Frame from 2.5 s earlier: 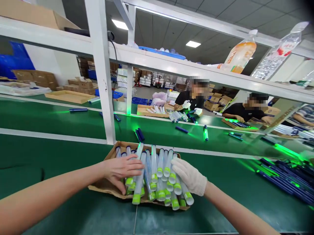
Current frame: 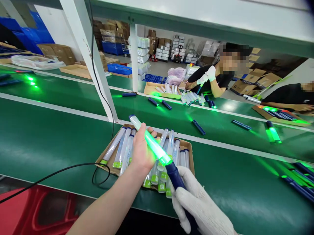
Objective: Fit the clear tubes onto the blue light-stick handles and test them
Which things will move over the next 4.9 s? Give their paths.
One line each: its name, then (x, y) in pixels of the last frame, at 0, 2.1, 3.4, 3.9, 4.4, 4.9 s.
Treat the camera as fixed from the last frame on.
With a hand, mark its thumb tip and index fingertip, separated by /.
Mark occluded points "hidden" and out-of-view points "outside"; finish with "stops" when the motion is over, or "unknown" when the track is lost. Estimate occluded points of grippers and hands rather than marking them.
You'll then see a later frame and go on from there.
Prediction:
clear tube with green end: (150, 140) (276, 188) (187, 111) (181, 114) stops
blue light-stick handle: (181, 191) hidden (193, 126) (192, 136) stops
blue light-stick handle: hidden hidden hidden (189, 108) (190, 124) (195, 179)
left hand: (145, 123)/(146, 129) (290, 211)/(263, 179) (166, 135)/(165, 133) unknown

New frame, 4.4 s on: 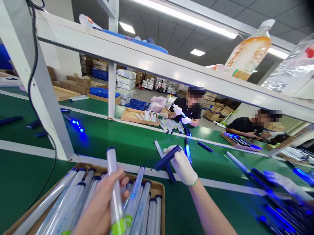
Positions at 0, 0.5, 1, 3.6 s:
clear tube with green end: (115, 193) (106, 214) (80, 234) outside
blue light-stick handle: (165, 156) outside outside outside
left hand: (124, 172)/(120, 172) (119, 172)/(119, 180) (110, 172)/(106, 185) outside

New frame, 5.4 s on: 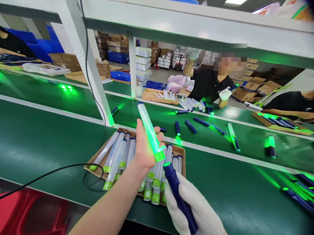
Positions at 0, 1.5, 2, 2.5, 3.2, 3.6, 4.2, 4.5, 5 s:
clear tube with green end: (151, 132) (148, 146) (179, 156) (209, 166) (191, 121) stops
blue light-stick handle: (179, 196) (170, 197) hidden hidden (211, 148) stops
clear tube with green end: hidden hidden (137, 153) (137, 153) (140, 144) (140, 137) (160, 151) (161, 156) (173, 156)
blue light-stick handle: hidden hidden (152, 123) (152, 123) (174, 124) (189, 182) (181, 211) (177, 203) (185, 194)
left hand: (148, 117)/(153, 128) (150, 127)/(149, 139) (262, 214)/(236, 210) (218, 175)/(208, 165) (140, 145)/(140, 144) (139, 127)/(141, 127) (159, 131)/(158, 139) (162, 135)/(159, 144) (170, 137)/(167, 143)
right hand: (180, 185)/(167, 181) (170, 190)/(163, 195) unknown

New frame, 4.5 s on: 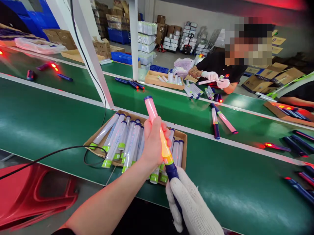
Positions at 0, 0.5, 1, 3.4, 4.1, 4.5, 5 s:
clear tube with green end: (158, 131) (173, 134) (215, 124) hidden (195, 105) stops
blue light-stick handle: (175, 183) (185, 176) (228, 187) hidden (291, 120) stops
clear tube with green end: hidden hidden hidden hidden (138, 147) (131, 126) (162, 127)
blue light-stick handle: hidden hidden hidden (117, 88) (132, 93) (126, 88) (186, 183)
left hand: (162, 113)/(158, 124) (172, 117)/(168, 125) (194, 109)/(192, 120) (138, 126)/(139, 123) (138, 144)/(138, 141) (131, 106)/(134, 108) (152, 105)/(158, 112)
right hand: (168, 183)/(164, 177) (175, 177)/(172, 173) (209, 188)/(211, 158) unknown

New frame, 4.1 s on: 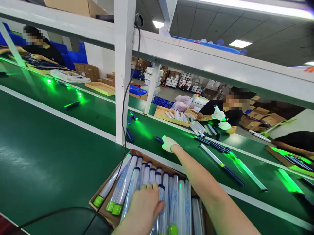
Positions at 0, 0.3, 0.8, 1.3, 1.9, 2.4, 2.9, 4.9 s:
clear tube with green end: (158, 206) (160, 182) (198, 190) (202, 190) (209, 191) outside (245, 181) (282, 191)
blue light-stick handle: (160, 140) (257, 233) hidden outside outside outside outside outside
blue light-stick handle: hidden hidden hidden hidden hidden (201, 163) (201, 163) outside
left hand: (159, 200)/(156, 194) (160, 156)/(160, 156) (184, 159)/(189, 167) (203, 166)/(194, 172) (214, 171)/(204, 176) outside (240, 205)/(225, 190) (203, 171)/(202, 181)
right hand: (159, 144)/(161, 142) (203, 197)/(199, 191) outside outside outside outside (226, 190)/(224, 188) outside

